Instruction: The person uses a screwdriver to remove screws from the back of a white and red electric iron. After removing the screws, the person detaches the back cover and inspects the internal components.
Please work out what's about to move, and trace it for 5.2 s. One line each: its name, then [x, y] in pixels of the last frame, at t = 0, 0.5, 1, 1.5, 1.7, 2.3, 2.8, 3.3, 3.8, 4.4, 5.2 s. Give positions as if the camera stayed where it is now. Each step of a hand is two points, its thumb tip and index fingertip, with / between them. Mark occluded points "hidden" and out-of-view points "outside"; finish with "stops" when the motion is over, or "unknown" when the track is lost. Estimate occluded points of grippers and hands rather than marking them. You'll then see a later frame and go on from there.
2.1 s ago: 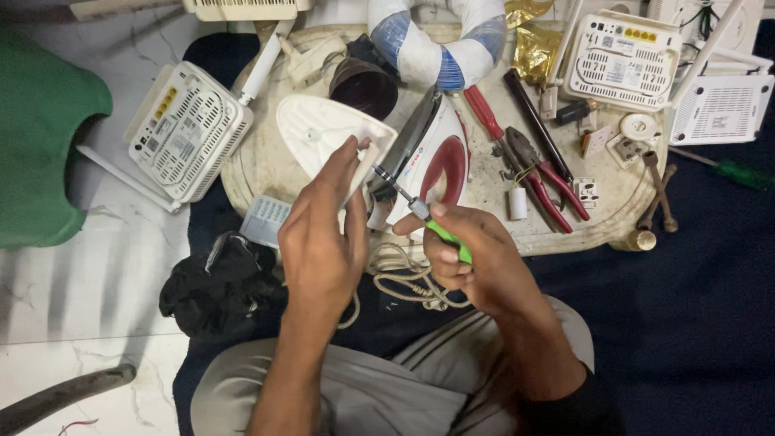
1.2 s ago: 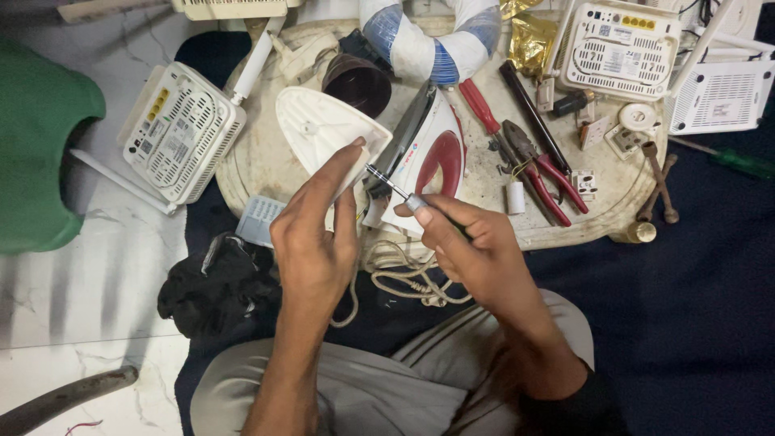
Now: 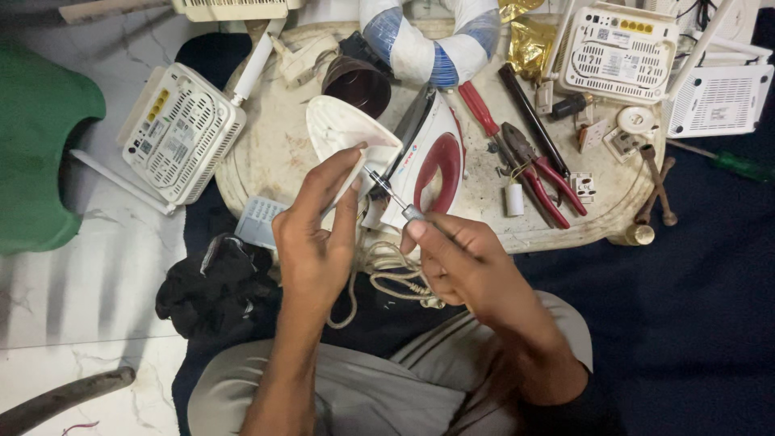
right hand: [419, 227]/[405, 254] [411, 234]/[421, 203] [428, 206]/[416, 240] [414, 225]/[405, 246] [411, 226]/[424, 207] [433, 212]/[419, 233] [433, 212]/[414, 238] [416, 221]/[405, 229] [418, 211]/[405, 220] [427, 214]/[427, 246] [424, 224]/[436, 215]

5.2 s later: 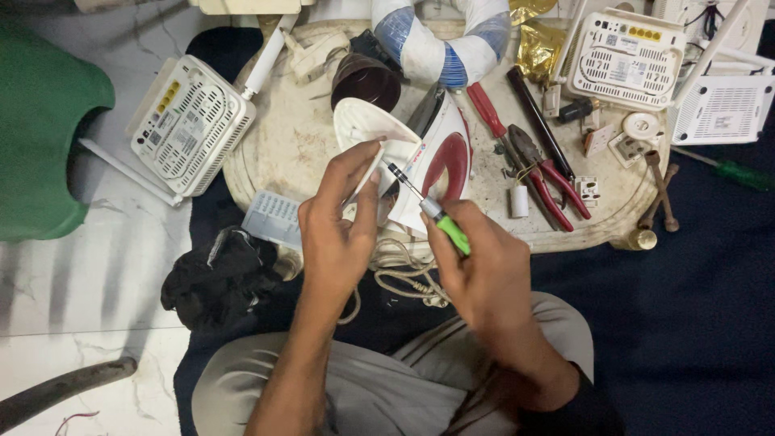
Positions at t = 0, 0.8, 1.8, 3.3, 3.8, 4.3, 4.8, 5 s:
white plastic iron back cover: [369, 140] [355, 129] [367, 143] [367, 139] [364, 136] [365, 137] [366, 144] [368, 132]
right hand: [432, 222]/[444, 213] [448, 213]/[420, 231] [449, 213]/[423, 240] [440, 212]/[413, 232] [420, 223]/[429, 204] [440, 205]/[406, 216] [419, 221]/[422, 201] [438, 217]/[420, 209]

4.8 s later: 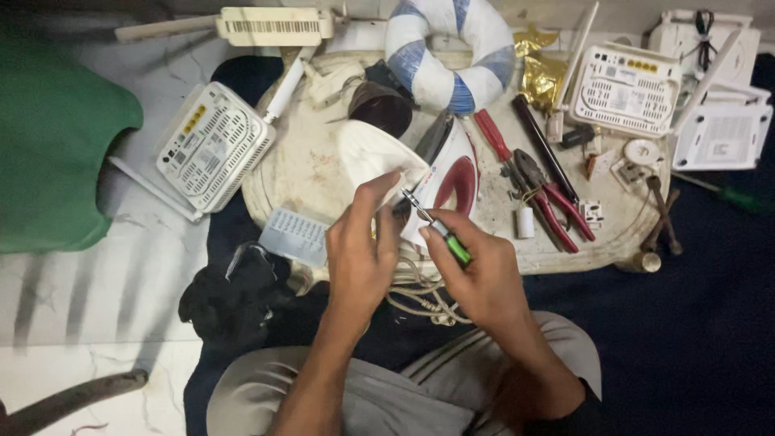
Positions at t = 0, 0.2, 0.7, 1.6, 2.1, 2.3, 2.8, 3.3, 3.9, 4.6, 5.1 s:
white plastic iron back cover: [378, 162] [381, 151] [374, 155] [363, 150] [376, 149] [377, 150] [368, 153] [373, 157] [376, 161] [373, 164] [383, 165]
left hand: [386, 203]/[394, 169] [380, 195]/[390, 166] [375, 195]/[382, 165] [373, 196]/[383, 163] [377, 191]/[373, 158] [378, 192]/[376, 159] [378, 198]/[393, 164] [379, 196]/[390, 160] [383, 201]/[393, 172] stops
right hand: [426, 236]/[429, 216] [445, 232]/[427, 224] [451, 234]/[419, 235] [432, 231]/[436, 208] [450, 230]/[436, 258] [452, 230]/[441, 255] [438, 238]/[430, 255] [433, 238]/[437, 225] [449, 228]/[446, 256] [425, 248]/[423, 249] [448, 233]/[431, 253]

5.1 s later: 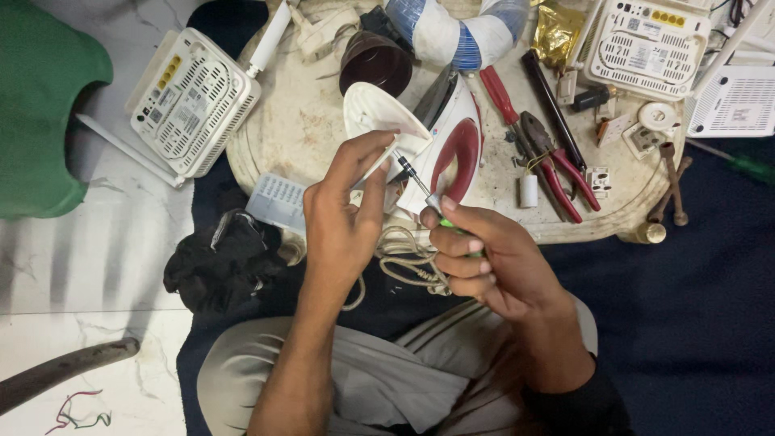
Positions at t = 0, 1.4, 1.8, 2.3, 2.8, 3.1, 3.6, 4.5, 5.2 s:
right hand: [451, 204]/[432, 226] [451, 203]/[449, 238] [431, 214]/[424, 241] [409, 216]/[416, 228] [450, 204]/[430, 223] [439, 211]/[417, 229] [425, 218]/[418, 199] [427, 219]/[415, 235] [441, 208]/[421, 230]

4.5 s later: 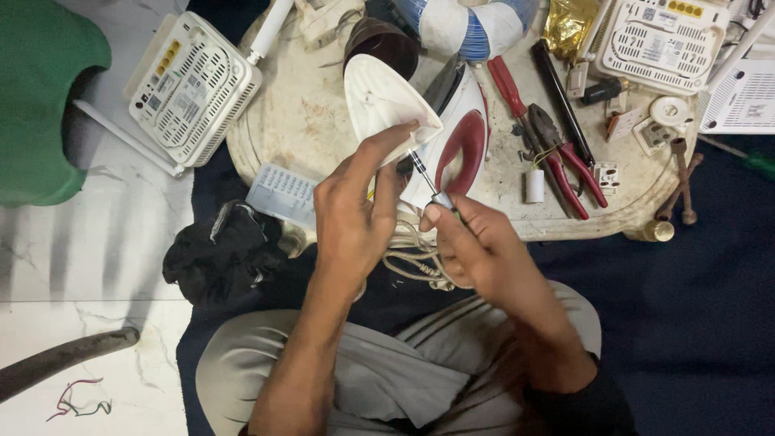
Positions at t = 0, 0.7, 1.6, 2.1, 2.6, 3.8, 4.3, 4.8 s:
right hand: [432, 212]/[418, 229] [447, 201]/[425, 224] [429, 210]/[433, 190] [460, 200]/[422, 215] [434, 203]/[443, 176] [435, 207]/[423, 224] [449, 196]/[430, 226] [451, 196]/[444, 228]

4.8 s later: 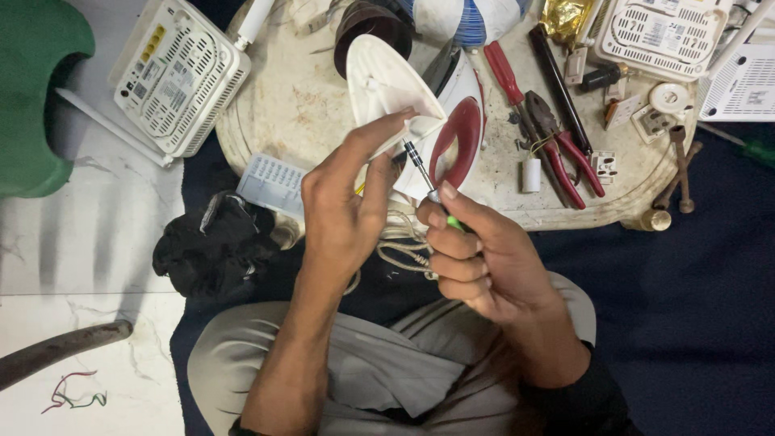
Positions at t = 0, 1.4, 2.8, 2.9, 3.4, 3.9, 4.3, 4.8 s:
white plastic iron back cover: [387, 92] [387, 85] [389, 81] [395, 91] [400, 89] [406, 86] [410, 90] [392, 79]
green-handled screwdriver with silver collar: [437, 199] [442, 190] [451, 192] [452, 189] [444, 201] stops
left hand: [381, 151]/[396, 117] [385, 154]/[403, 122] [387, 151]/[408, 119] [385, 151]/[400, 114] [385, 155]/[400, 121] [392, 147]/[399, 120] [390, 151]/[397, 116] [392, 153]/[413, 121]
right hand: [449, 188]/[442, 220] [445, 194]/[429, 218] [441, 198]/[448, 181] [441, 194]/[454, 172] [456, 194]/[432, 223] stops

